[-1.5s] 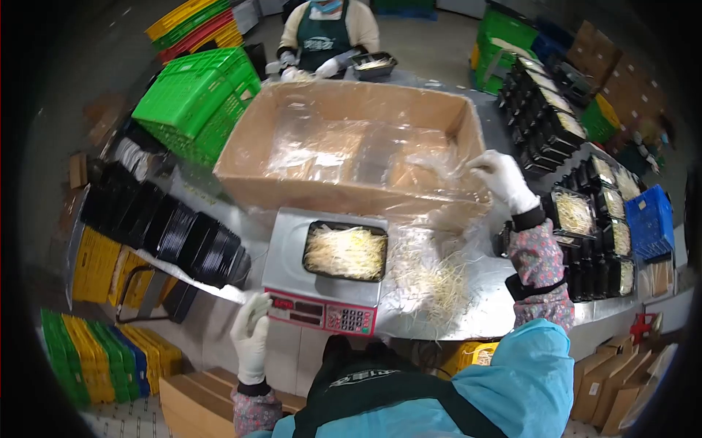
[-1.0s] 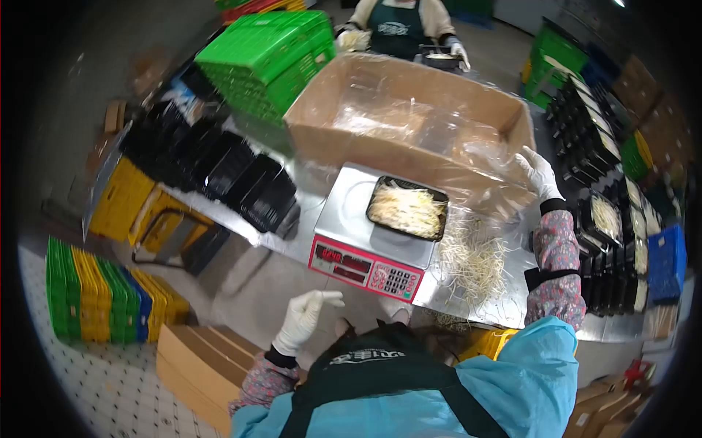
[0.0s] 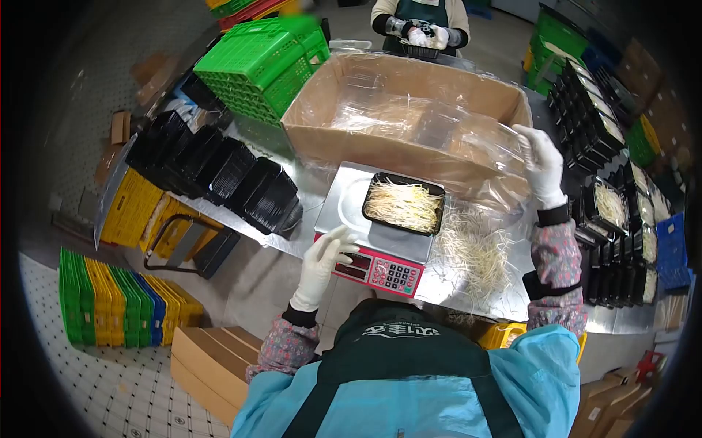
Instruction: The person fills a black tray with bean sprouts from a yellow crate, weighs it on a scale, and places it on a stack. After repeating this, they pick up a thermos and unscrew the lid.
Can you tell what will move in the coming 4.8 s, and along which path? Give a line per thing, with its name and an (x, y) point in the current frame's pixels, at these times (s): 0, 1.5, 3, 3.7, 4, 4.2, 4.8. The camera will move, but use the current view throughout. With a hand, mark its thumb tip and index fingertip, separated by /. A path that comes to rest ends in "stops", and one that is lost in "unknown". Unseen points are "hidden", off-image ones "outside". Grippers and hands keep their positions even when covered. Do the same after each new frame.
black tray of bean sprouts: (404, 205) (404, 209) (558, 269) stops
clear plastic tray lid: (494, 142) (405, 207) (559, 268) stops
left hand: (340, 241)/(345, 228) (364, 211)/(369, 211) (507, 429)/(531, 408) (270, 423)/(273, 410) (226, 320)/(211, 298) (234, 356)/(238, 338) (230, 335)/(235, 316)
right hand: (520, 138)/(519, 129) (427, 237)/(435, 237) (567, 287)/(573, 287) (380, 265)/(327, 233) (221, 303)/(213, 292) (226, 280)/(209, 283) (239, 276)/(225, 290)

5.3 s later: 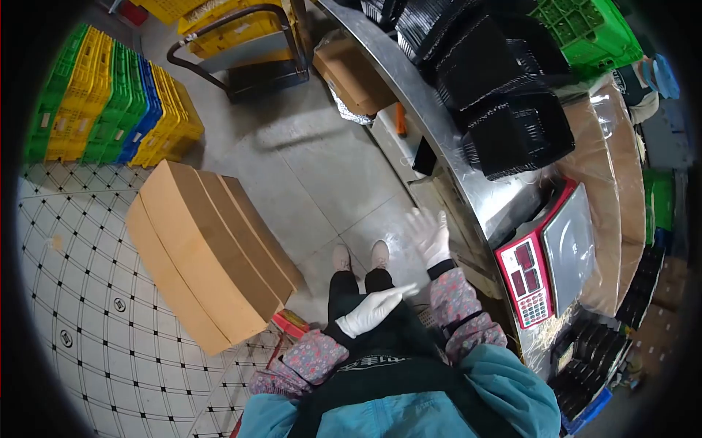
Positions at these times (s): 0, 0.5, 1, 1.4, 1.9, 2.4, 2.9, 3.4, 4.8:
green thermos: hidden hidden hidden hidden (451, 233) (361, 321) outside (331, 427) (303, 377)
green thermos lid: hidden hidden hidden hidden hidden (386, 343) outside outside outside
left hand: (400, 297)/(414, 286) (361, 319)/(351, 303) (362, 311)/(353, 295) (359, 307)/(351, 292) (351, 298)/(326, 267) (370, 326)/(360, 264) (386, 434)/(400, 424) (352, 391)/(333, 379) (321, 387)/(302, 368)
right hand: (444, 210)/(421, 207) (460, 219)/(461, 207) (441, 182)/(447, 183) (442, 179)/(448, 179) (454, 221)/(462, 223) (368, 365)/(383, 314) outside outside outside

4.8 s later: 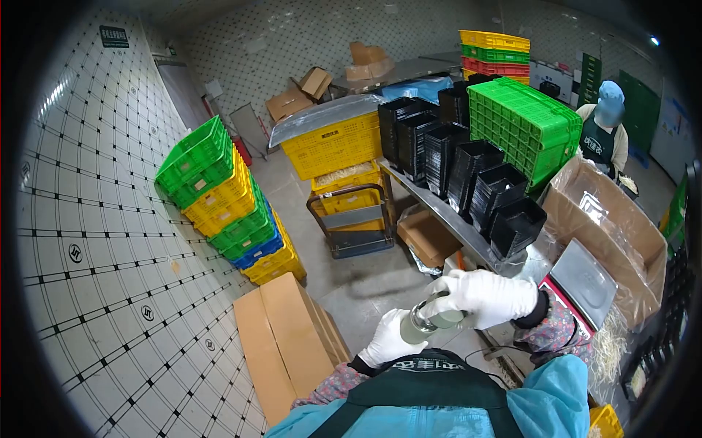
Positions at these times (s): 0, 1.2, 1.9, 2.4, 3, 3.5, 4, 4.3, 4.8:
green thermos: (415, 327) (436, 325) (437, 340) (422, 328) (431, 324) (435, 311) (467, 303) (478, 284) (530, 284)
green thermos lid: (445, 312) (516, 295) (513, 303) (505, 302) (503, 300) (504, 301) (551, 296) (623, 355) hidden
left hand: (423, 342)/(417, 315) (437, 289)/(446, 254) (446, 310)/(454, 261) (430, 291)/(436, 242) (456, 290)/(453, 229) (459, 276)/(462, 224) (481, 268)/(494, 235) (493, 324)/(504, 273) (527, 316)/(543, 275)
right hand: (459, 323)/(425, 313) (509, 323)/(514, 274) (505, 330)/(512, 281) (498, 328)/(503, 282) (496, 325)/(500, 281) (497, 325)/(500, 284) (546, 307)/(558, 276) (629, 363)/(629, 354) unknown

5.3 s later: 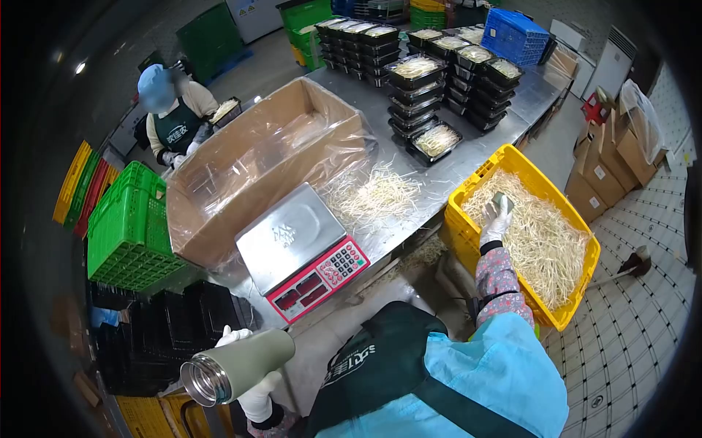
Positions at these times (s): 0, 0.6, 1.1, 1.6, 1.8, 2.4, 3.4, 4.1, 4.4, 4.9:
green thermos: (244, 362) (296, 288) (335, 269) (414, 262) (406, 260) (394, 234) (348, 213) (385, 253) (381, 263) (354, 269)
green thermos lid: (501, 203) (475, 199) (499, 210) (492, 206) stops
left hand: (280, 377)/(233, 334) (345, 309)/(302, 257) (377, 280)/(349, 222) (392, 221)/(389, 178) (383, 217)/(385, 168) (375, 185)/(376, 126) (331, 156)/(302, 74) (365, 192)/(378, 149) (395, 271)/(368, 196) (402, 334)/(356, 230)
right hand: (505, 198)/(502, 198) (472, 198)/(476, 190) (496, 206)/(500, 205) (482, 203)/(497, 199) stops

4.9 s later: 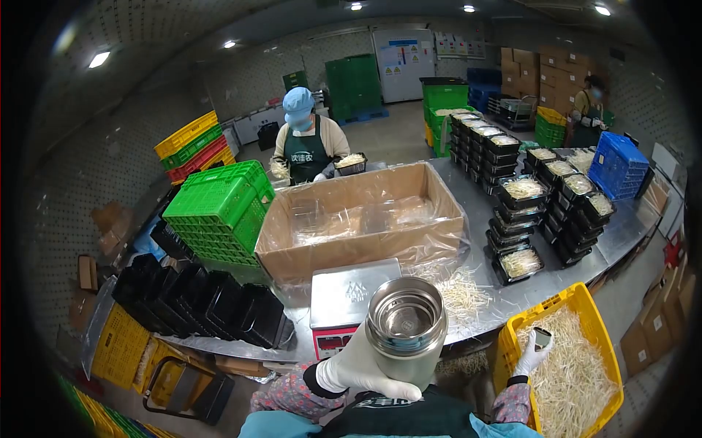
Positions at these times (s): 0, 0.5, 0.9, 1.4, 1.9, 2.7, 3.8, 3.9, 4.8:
green thermos: (407, 337) (421, 352) (421, 344) (427, 328) (420, 308) (428, 310) (393, 316) (390, 316) (317, 347)
left hand: (414, 397)/(422, 312) (415, 367)/(425, 308) (413, 306)/(431, 275) (430, 291)/(439, 267) (427, 280)/(436, 248) (440, 289)/(438, 248) (392, 354)/(420, 299) (386, 353)/(416, 300) (288, 389)/(363, 356)

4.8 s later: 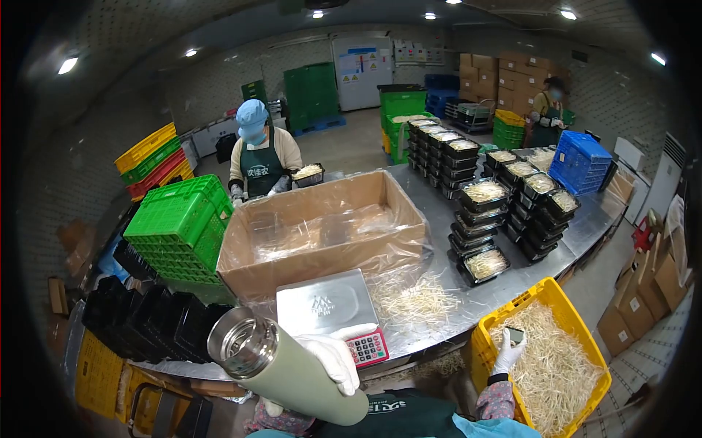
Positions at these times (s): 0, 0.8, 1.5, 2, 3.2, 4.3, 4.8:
green thermos: (291, 372) (338, 400) (425, 386) (407, 380) (396, 378) (387, 337) (408, 332)
left hand: (269, 417)/(339, 378) outside/(395, 379) (416, 348)/(433, 321) (411, 346)/(411, 338) (416, 350)/(407, 330) (375, 345)/(409, 322) (411, 378)/(415, 319)

